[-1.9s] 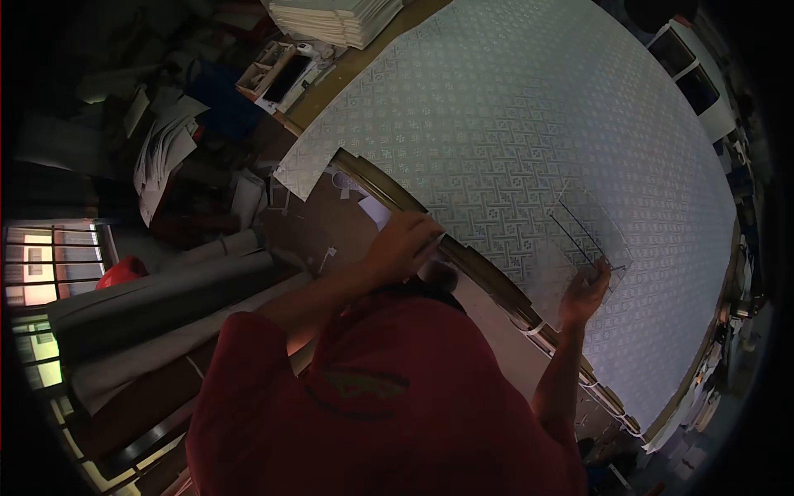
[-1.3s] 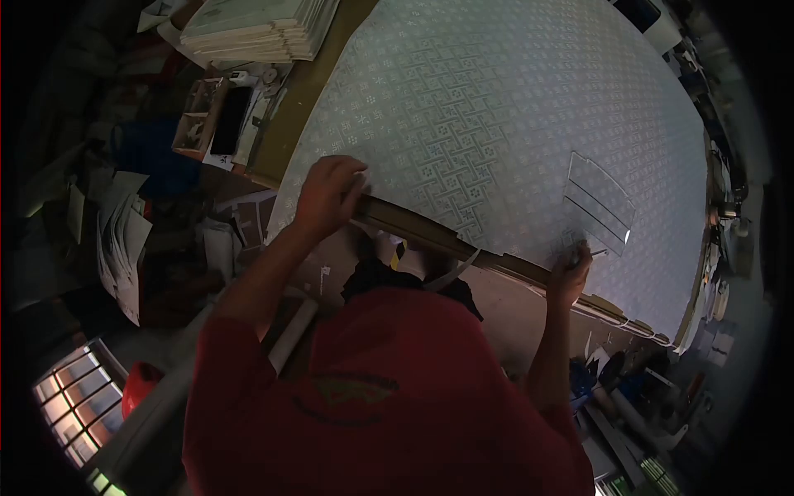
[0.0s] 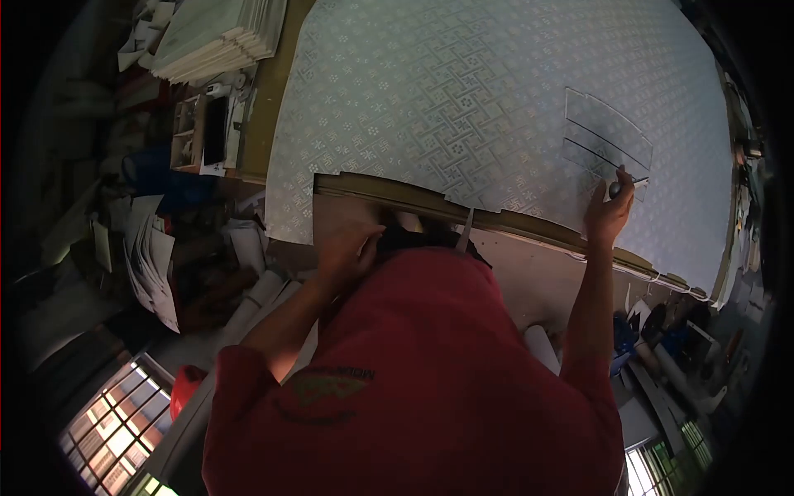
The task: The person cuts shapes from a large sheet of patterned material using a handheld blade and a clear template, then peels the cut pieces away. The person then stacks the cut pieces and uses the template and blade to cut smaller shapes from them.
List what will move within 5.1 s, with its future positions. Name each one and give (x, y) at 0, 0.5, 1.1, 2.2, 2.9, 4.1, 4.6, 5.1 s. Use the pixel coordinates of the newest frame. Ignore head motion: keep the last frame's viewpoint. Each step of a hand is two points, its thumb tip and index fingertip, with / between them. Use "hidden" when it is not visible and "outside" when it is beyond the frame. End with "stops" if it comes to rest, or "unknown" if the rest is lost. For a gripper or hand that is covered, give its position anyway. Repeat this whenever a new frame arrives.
clear template with black lines: (608, 139) (570, 138) (540, 139) (552, 130) (416, 131) (406, 134) stops
metal blade with rounded handle: (630, 185) (587, 144) (574, 161) (612, 163) (518, 182) (496, 176) stops
right hand: (603, 181)/(618, 171) (558, 143)/(573, 133) (541, 164)/(559, 153) (576, 161)/(603, 150) (479, 190)/(499, 173) (460, 193)/(476, 173) stops

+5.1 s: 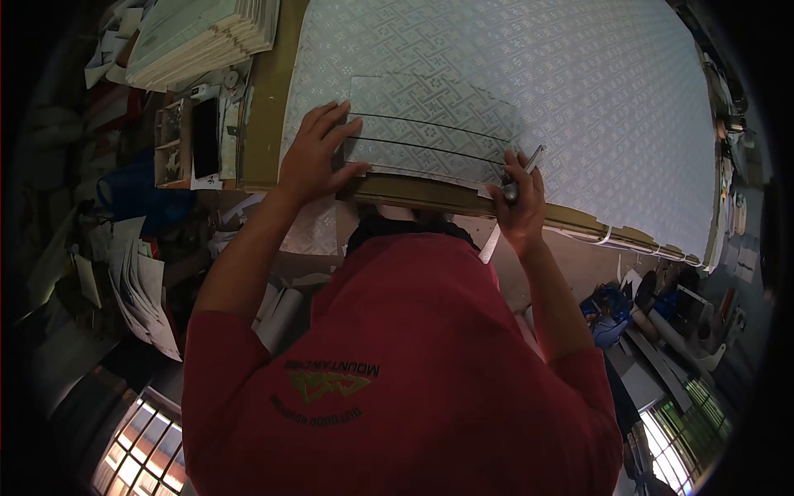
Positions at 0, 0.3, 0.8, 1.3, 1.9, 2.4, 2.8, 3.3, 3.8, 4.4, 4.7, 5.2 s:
metal blade with rounded handle: (525, 171) (530, 170) (561, 180) (574, 203) (567, 217) (571, 209) (526, 167) (516, 163) stops
left hand: (363, 165)/(358, 122) (358, 170)/(357, 121) (325, 145)/(317, 115) (365, 164)/(361, 122) (344, 157)/(331, 117) (363, 212)/(364, 193) (362, 168)/(360, 127) (364, 165)/(362, 131) (364, 166)/(359, 131) (365, 167)/(362, 134) (365, 167)/(360, 132) (363, 167)/(353, 130)
right hand: (492, 187)/(508, 168) (496, 186)/(511, 167) (543, 184)/(547, 173) (557, 202)/(561, 194) (547, 218)/(555, 207) (550, 208)/(558, 199) (498, 181)/(507, 163) (480, 184)/(496, 162) stops

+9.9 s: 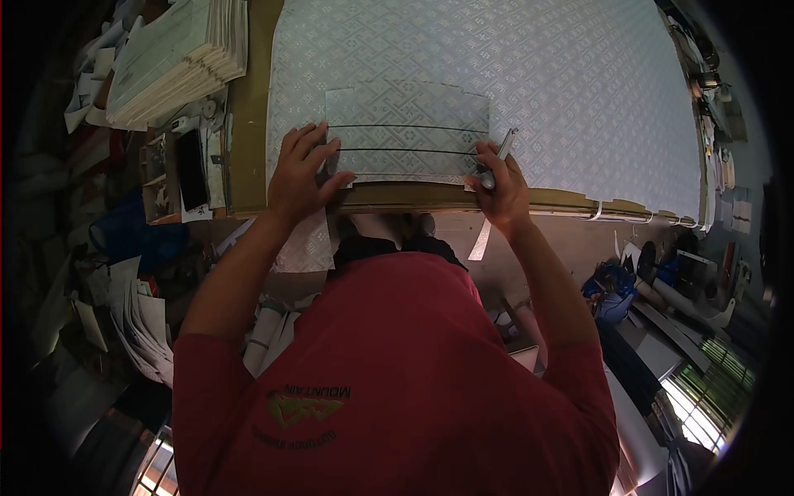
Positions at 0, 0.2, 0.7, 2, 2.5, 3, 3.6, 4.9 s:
right hand: (468, 177)/(482, 155) (469, 177)/(481, 155) (469, 177)/(482, 156) (504, 176)/(486, 146) (474, 178)/(485, 155) stops

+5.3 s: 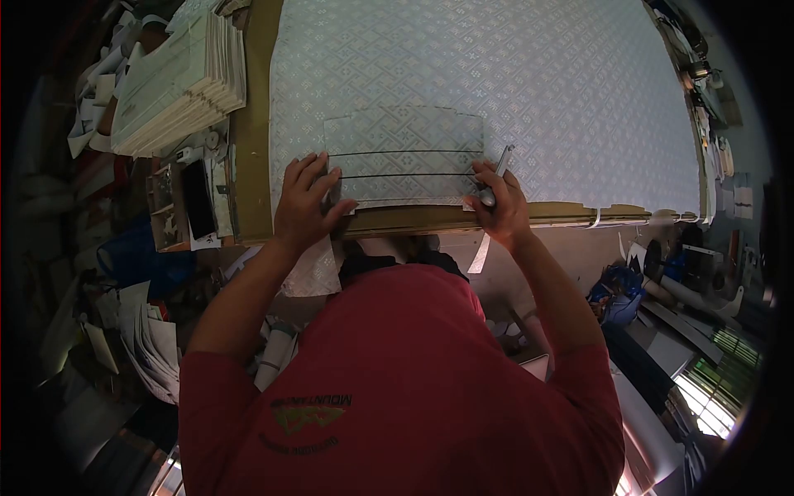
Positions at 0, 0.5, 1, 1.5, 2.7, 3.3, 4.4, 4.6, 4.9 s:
metal blade with rounded handle: (499, 172) (497, 173) (498, 175) (496, 175) (524, 216) (514, 201) (478, 199) (455, 216) (417, 244)
right hand: (469, 198)/(480, 177) (469, 198)/(480, 176) (467, 197)/(477, 177) (469, 198)/(478, 176) (509, 229)/(514, 210) (509, 207)/(509, 198) (471, 206)/(467, 201) (356, 212)/(349, 205) (409, 249)/(404, 239)

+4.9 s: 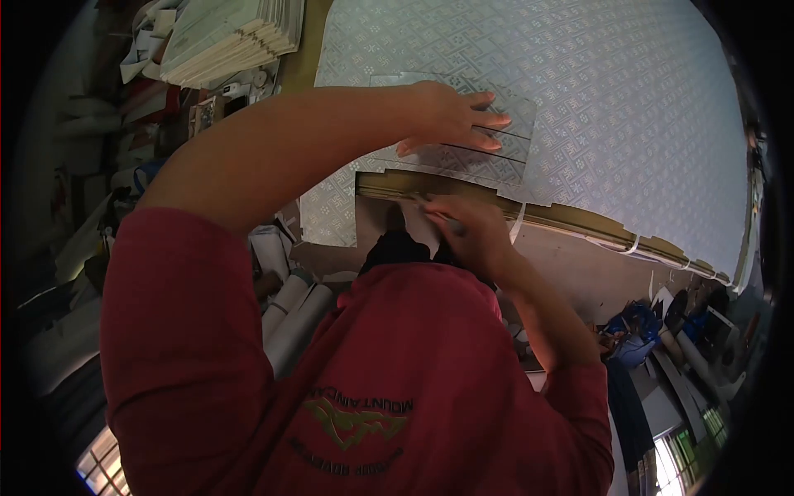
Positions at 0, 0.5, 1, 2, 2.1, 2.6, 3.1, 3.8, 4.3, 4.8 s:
metal blade with rounded handle: (438, 217) (540, 213) (538, 200) (552, 129) (556, 128) (565, 100) (553, 106) (524, 109) (539, 84) (425, 60)
left hand: (401, 142)/(493, 150) (401, 141)/(497, 153) (402, 141)/(497, 153) (453, 138)/(494, 154) (456, 140)/(495, 153) (450, 131)/(495, 147) (454, 133)/(497, 149) (467, 150)/(496, 152) (463, 149)/(494, 152) (472, 154)/(496, 149)
right hand: (429, 220)/(426, 208) (535, 205)/(543, 205) (535, 193)/(540, 194) (543, 124)/(551, 126) (548, 126)/(554, 126) (558, 104)/(558, 99) (545, 105)/(547, 102) (519, 104)/(527, 105) (535, 90)/(536, 85) (424, 67)/(423, 60)

